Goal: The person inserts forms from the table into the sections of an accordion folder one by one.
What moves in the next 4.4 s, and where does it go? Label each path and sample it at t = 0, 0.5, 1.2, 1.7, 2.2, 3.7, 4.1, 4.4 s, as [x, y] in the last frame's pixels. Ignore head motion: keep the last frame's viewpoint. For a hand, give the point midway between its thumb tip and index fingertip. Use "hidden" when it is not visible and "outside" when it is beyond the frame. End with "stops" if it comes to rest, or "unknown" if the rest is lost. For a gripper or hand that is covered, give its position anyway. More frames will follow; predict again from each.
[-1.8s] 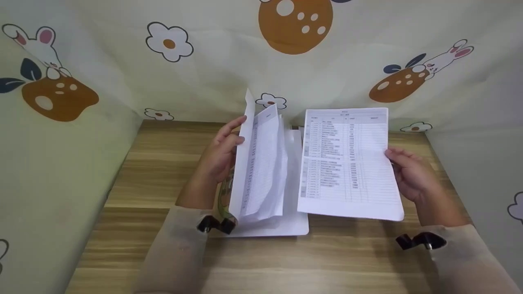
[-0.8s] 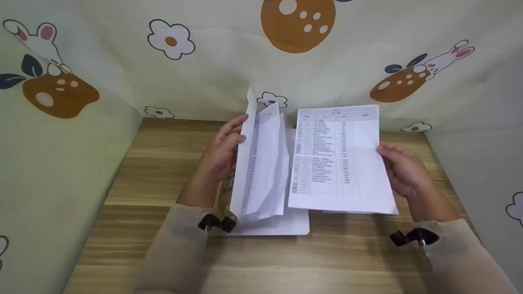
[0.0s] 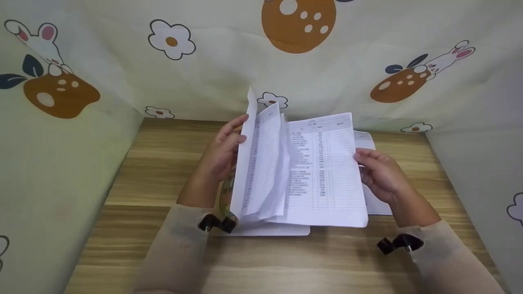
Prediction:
white printed form: [317, 170] [311, 169] [301, 169] [294, 169] [289, 169] hidden hidden hidden
right hand: [349, 156] [334, 154] [310, 153] [299, 152] [292, 153] [370, 153] [378, 158] [378, 162]

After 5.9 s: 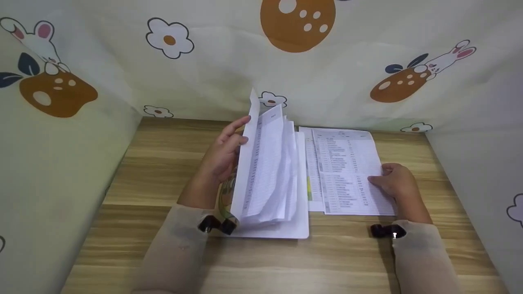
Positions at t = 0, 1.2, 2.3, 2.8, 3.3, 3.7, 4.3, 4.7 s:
white printed form: [351, 171] [354, 172] [359, 163] [353, 162] [347, 162] [343, 161] [352, 157] [346, 161]
right hand: [374, 176] [382, 174] [388, 169] [384, 167] [377, 166] [374, 165] [384, 163] [379, 165]

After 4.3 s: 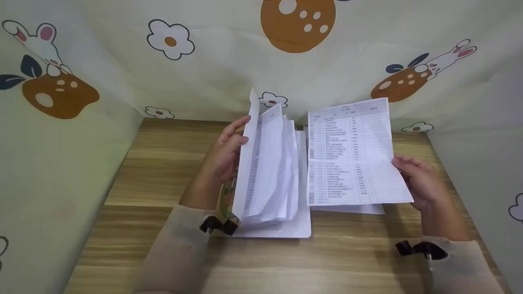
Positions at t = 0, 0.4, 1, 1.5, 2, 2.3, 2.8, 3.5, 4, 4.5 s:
white printed form: [353, 157] [347, 161] [347, 164] [349, 164] [342, 165] [340, 165] [341, 169] [328, 169] [318, 168] [313, 168]
right hand: [385, 162] [380, 164] [380, 169] [383, 171] [376, 171] [373, 170] [376, 174] [358, 169] [347, 170] [334, 169]

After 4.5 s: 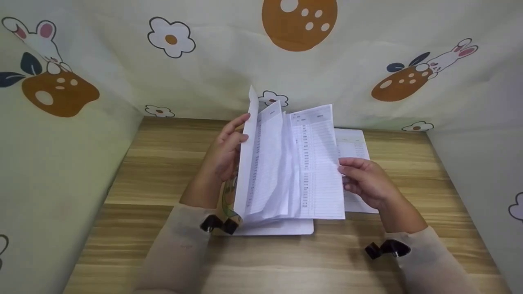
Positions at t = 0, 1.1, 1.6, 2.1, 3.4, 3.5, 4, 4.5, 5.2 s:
white printed form: [313, 167] [307, 169] [300, 170] [296, 170] hidden hidden hidden hidden hidden
form with yellow-green stripe: [351, 155] [351, 155] [351, 155] [351, 155] [342, 168] [342, 167] [341, 170] [344, 169] [352, 167]
right hand: [334, 168] [317, 169] [301, 170] [297, 171] [360, 157] [360, 159] [358, 162] [366, 163] [380, 162]

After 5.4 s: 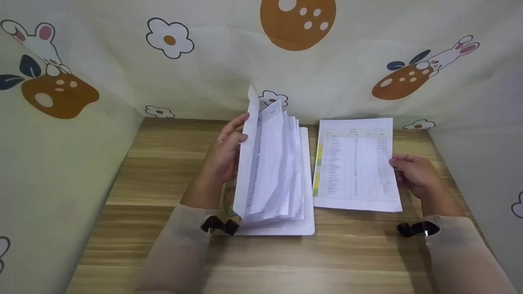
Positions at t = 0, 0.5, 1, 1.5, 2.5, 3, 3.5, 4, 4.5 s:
form with yellow-green stripe: [356, 165] [365, 164] [358, 160] [348, 165] [324, 175] [319, 171] [313, 171] [307, 172] [302, 173]
right hand: [383, 162] [393, 158] [388, 155] [379, 159] [348, 163] [340, 160] [321, 161] [307, 160] [300, 159]

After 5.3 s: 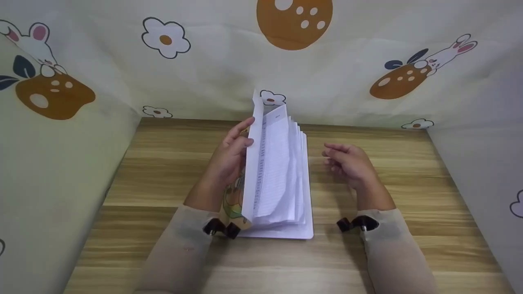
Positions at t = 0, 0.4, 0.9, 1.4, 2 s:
left hand: [249, 131] [261, 138] [269, 146] [282, 156] [289, 160]

